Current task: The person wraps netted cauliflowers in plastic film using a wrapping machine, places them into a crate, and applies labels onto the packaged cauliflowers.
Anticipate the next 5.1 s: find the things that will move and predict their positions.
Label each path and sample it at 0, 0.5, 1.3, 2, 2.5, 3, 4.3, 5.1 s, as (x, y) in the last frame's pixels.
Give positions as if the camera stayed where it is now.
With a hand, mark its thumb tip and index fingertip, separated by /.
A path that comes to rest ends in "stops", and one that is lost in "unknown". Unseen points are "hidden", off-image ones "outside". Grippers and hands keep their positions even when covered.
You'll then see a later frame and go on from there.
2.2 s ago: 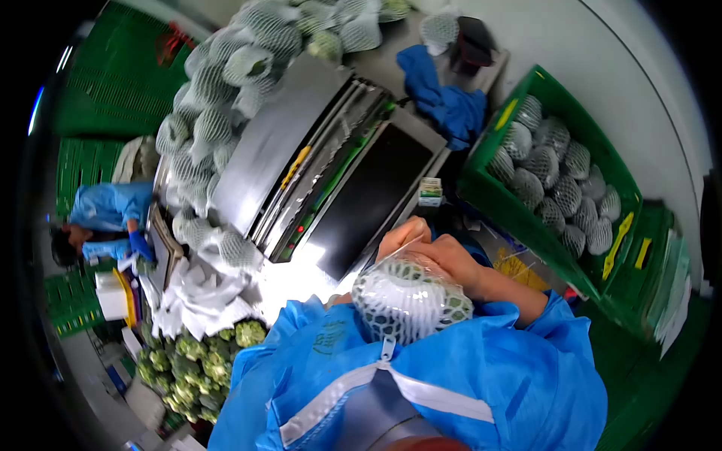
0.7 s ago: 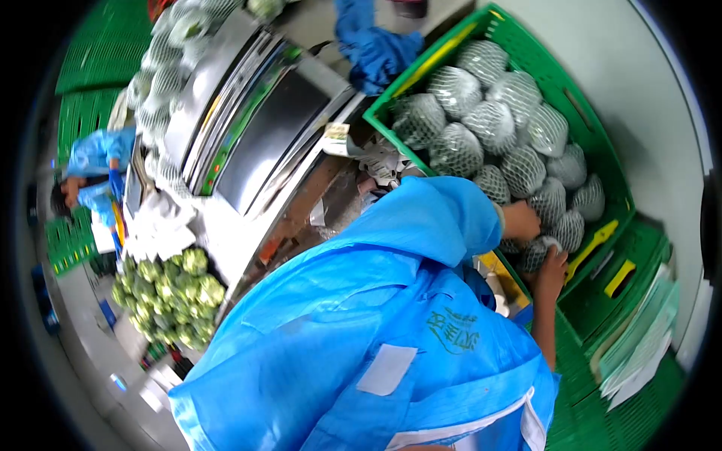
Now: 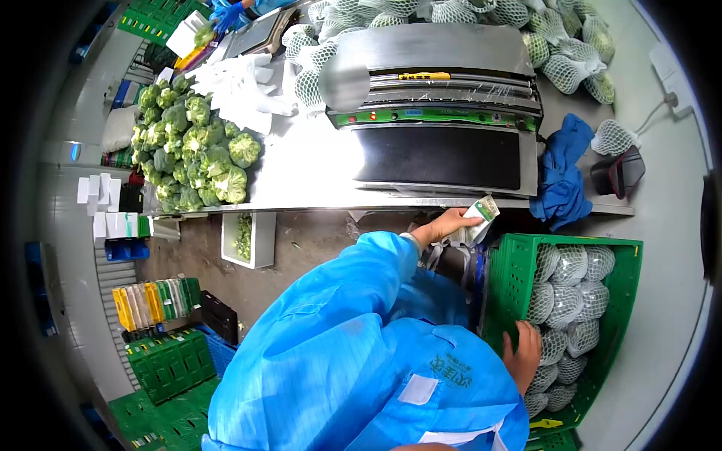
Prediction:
strip of product labels: (481, 215) (550, 326) (582, 268) (570, 294) (552, 267) (547, 297) (526, 324) (547, 322)
left hand: (480, 219)/(481, 221) (536, 332)/(543, 321) (577, 274)/(576, 270) (567, 288)/(566, 286) (546, 272)/(544, 271) (539, 281)/(536, 280) (517, 311)/(517, 307) (554, 308)/(555, 305)
right hand: (506, 337)/(518, 323) (554, 335)/(559, 331) (603, 266)/(605, 261) (573, 292)/(572, 291) (580, 265)/(591, 271) (560, 299)/(561, 300) (547, 334)/(551, 331) (540, 334)/(545, 326)

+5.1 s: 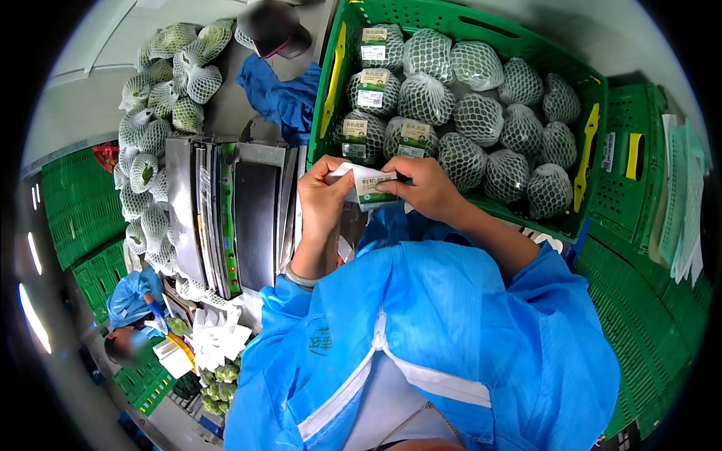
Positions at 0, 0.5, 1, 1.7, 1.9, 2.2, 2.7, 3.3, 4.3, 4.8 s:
strip of product labels: (367, 186) (377, 185) (380, 163) (354, 147) (362, 148) (396, 133) (408, 155) (433, 171) (430, 172) (435, 174)
green and white label: (377, 186) (431, 97) stops
green and white label: hidden hidden (384, 170) (429, 51) stops
green and white label: hidden hidden hidden hidden (368, 148) (465, 62) (485, 63) stops
green and white label: hidden hidden hidden hidden hidden hidden hidden (430, 176) (488, 117) (488, 117)
green and white label: hidden hidden hidden hidden hidden hidden hidden hidden (491, 133) (487, 152)
left hand: (356, 172)/(351, 173) (372, 169)/(368, 166) (369, 142)/(373, 136) (346, 140)/(362, 124) (363, 135)/(368, 124) (372, 114)/(367, 105) (395, 137)/(395, 126) (426, 154)/(432, 148) (401, 166)/(396, 170) (427, 159)/(442, 143)
right hand: (382, 195)/(381, 180) (431, 96)/(442, 87) (390, 152)/(390, 141) (412, 83)/(412, 58) (378, 147)/(382, 128) (483, 56)/(483, 58) (425, 155)/(421, 123) (446, 169)/(449, 159) (502, 143)/(502, 129) (457, 175)/(460, 157)

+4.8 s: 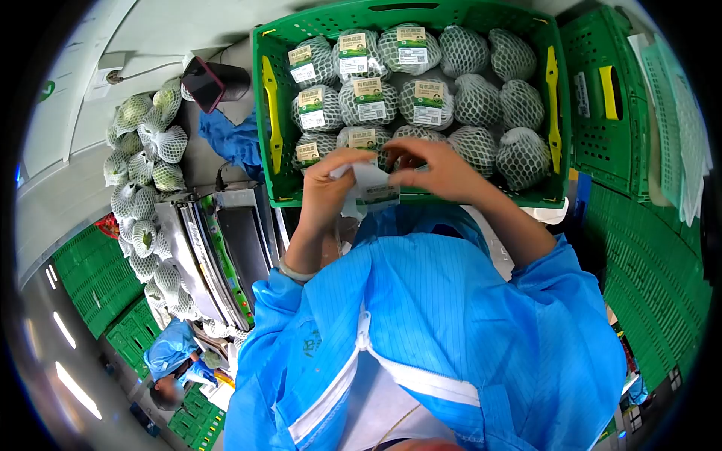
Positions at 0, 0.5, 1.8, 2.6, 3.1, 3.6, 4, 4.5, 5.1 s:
strip of product labels: (371, 187) (408, 197) (416, 181) (410, 162) (439, 176) (442, 167) (470, 184) (430, 198) (455, 188)
green and white label: hidden hidden hidden hidden (515, 38) (513, 54) stops
left hand: (360, 174)/(369, 154) (377, 166)/(362, 159) (387, 157)/(401, 146) (383, 139)/(390, 129) (405, 136)/(386, 150) (417, 144)/(424, 132) (439, 155)/(447, 143) (419, 153)/(395, 168) (429, 168)/(438, 157)
right hand: (391, 183)/(394, 160) (478, 148)/(484, 132) (433, 167)/(427, 141) (459, 66)/(460, 47) (526, 40)/(534, 27) (482, 95)/(476, 76) (480, 147)/(474, 130) (535, 95)/(539, 80) (463, 181)/(466, 167)

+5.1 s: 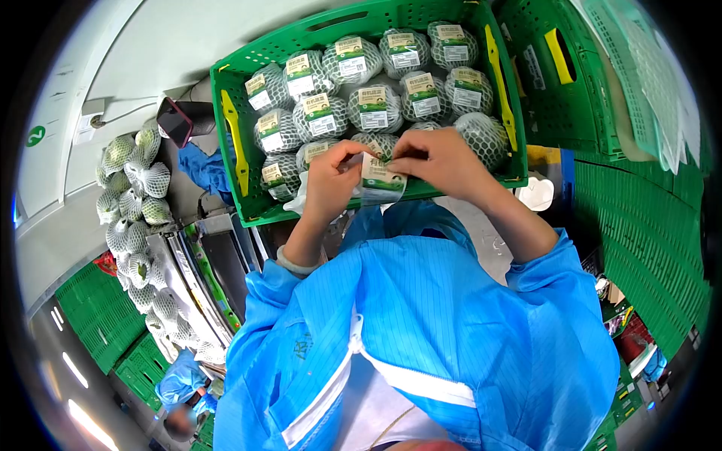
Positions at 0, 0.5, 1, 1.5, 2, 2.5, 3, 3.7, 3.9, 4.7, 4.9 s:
strip of product labels: (378, 178) (410, 189) (324, 218) (302, 331) (266, 294) (215, 233) (225, 243) (244, 259) hidden hidden hidden
sheet of small green stickers: (643, 77) (643, 77) (643, 77) (643, 77) (643, 77) (643, 77) (643, 77) (658, 76) hidden (385, 138) (380, 160)
green and white label: (384, 178) (447, 144) (483, 137) stops
left hand: (366, 167)/(371, 155) (382, 179)/(374, 176) (327, 209)/(320, 194) (301, 325)/(300, 323) (269, 288)/(265, 286) (206, 230)/(200, 225) (200, 190)/(197, 186) (206, 169)/(202, 158) (283, 121)/(293, 111) (348, 114)/(354, 93) (333, 154)/(336, 132)
right hand: (392, 172)/(397, 159) (466, 134)/(467, 123) (420, 194)/(410, 166) (293, 329)/(288, 321) (260, 286)/(263, 281) (261, 239)/(257, 225) (207, 183)/(214, 182) (657, 100)/(660, 84) unknown

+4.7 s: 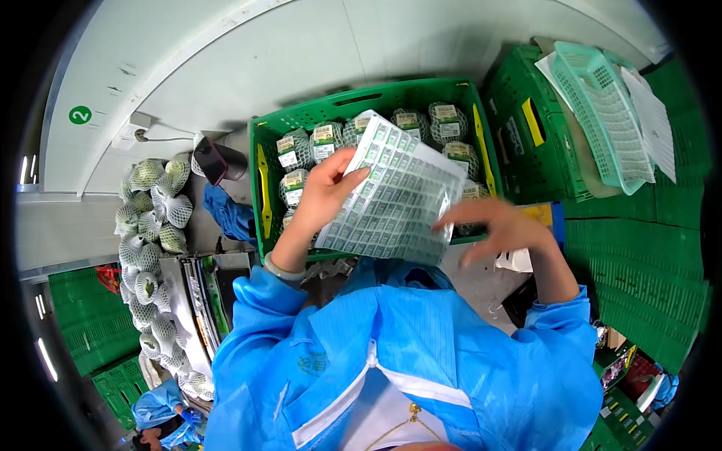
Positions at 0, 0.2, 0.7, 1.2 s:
sheet of small green stickers: (391, 194) (387, 208) (386, 213) (338, 225)
left hand: (368, 173)/(373, 159) (356, 199)/(359, 184) (324, 199)/(322, 183) (306, 193)/(308, 189)
right hand: (463, 260)/(442, 222) (410, 179)/(417, 157) (368, 199)/(378, 186) (340, 189)/(347, 167)

